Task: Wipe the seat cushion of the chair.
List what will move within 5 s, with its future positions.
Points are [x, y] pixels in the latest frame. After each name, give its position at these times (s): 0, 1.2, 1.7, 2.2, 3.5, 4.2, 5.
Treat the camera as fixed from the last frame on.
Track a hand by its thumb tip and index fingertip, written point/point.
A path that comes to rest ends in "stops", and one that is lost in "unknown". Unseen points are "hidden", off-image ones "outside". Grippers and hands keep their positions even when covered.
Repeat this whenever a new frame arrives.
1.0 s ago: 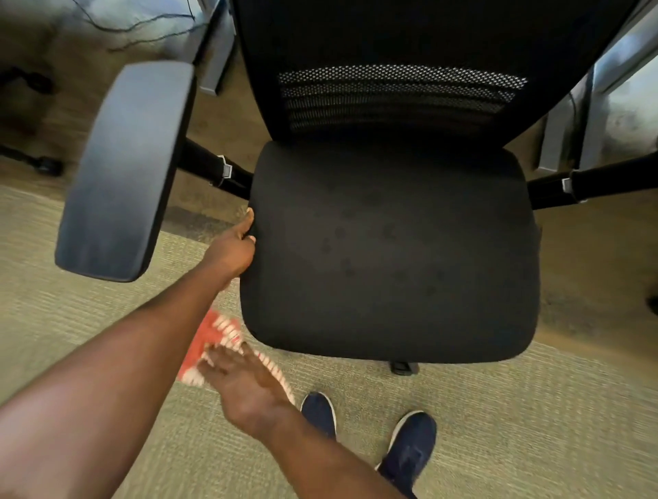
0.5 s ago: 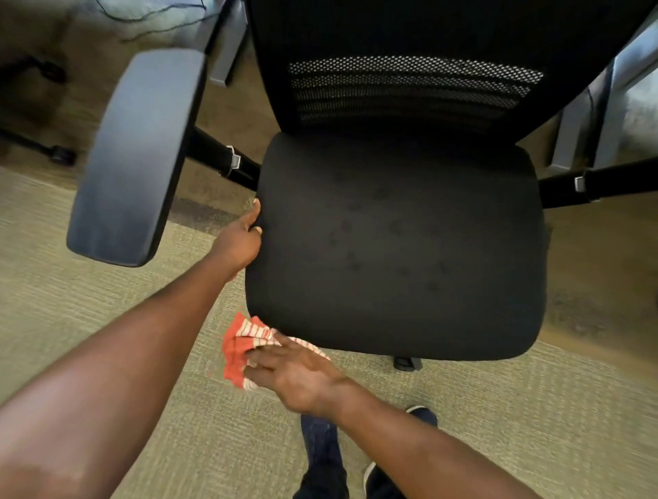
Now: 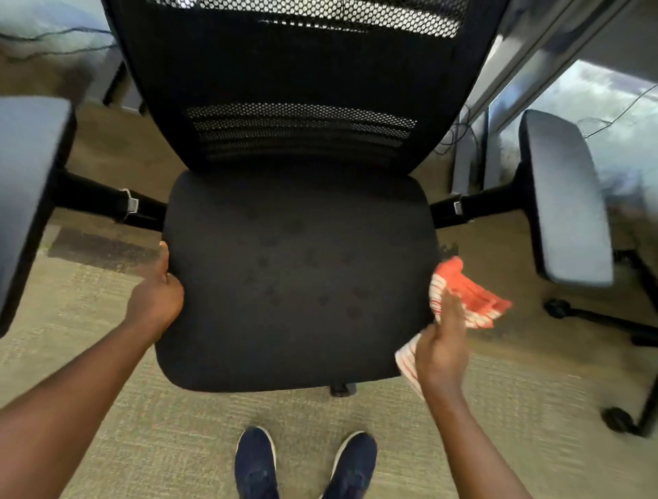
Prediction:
orange and white striped rag: [452, 312] [366, 198] [308, 226] [238, 198] [509, 411] [465, 351] [320, 399]
black mesh-back office chair: [300, 221] [304, 218] [327, 209] [323, 211] [321, 213] [309, 221] [307, 222]
left hand: [171, 273]/[165, 240] [230, 278]/[209, 244] [190, 304]/[150, 320] [188, 305]/[164, 317] [200, 299]/[200, 239] [213, 328]/[196, 270] [203, 350]/[194, 290]
right hand: [431, 330]/[442, 296] [368, 216]/[357, 191] [298, 238]/[295, 213] [244, 223]/[224, 199] [494, 387]/[489, 368] [444, 360]/[474, 324] [301, 388]/[301, 364]

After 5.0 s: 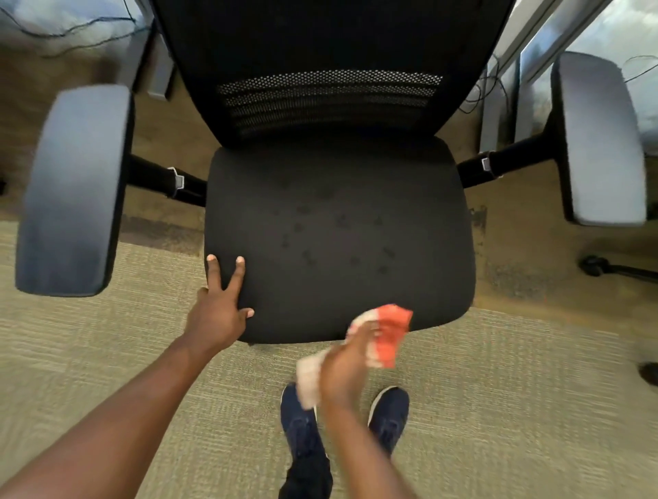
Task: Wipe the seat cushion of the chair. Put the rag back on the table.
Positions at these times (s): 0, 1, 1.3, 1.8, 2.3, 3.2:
orange and white striped rag: [357, 348] [368, 322] [440, 300] [573, 261] outside outside
black mesh-back office chair: [335, 190] [334, 164] stops
left hand: [250, 310]/[239, 258] [338, 247]/[365, 266] [434, 263]/[425, 210] [533, 140]/outside unknown
right hand: [339, 340]/[339, 318] [393, 275]/[388, 273] [483, 266]/[444, 251] outside unknown

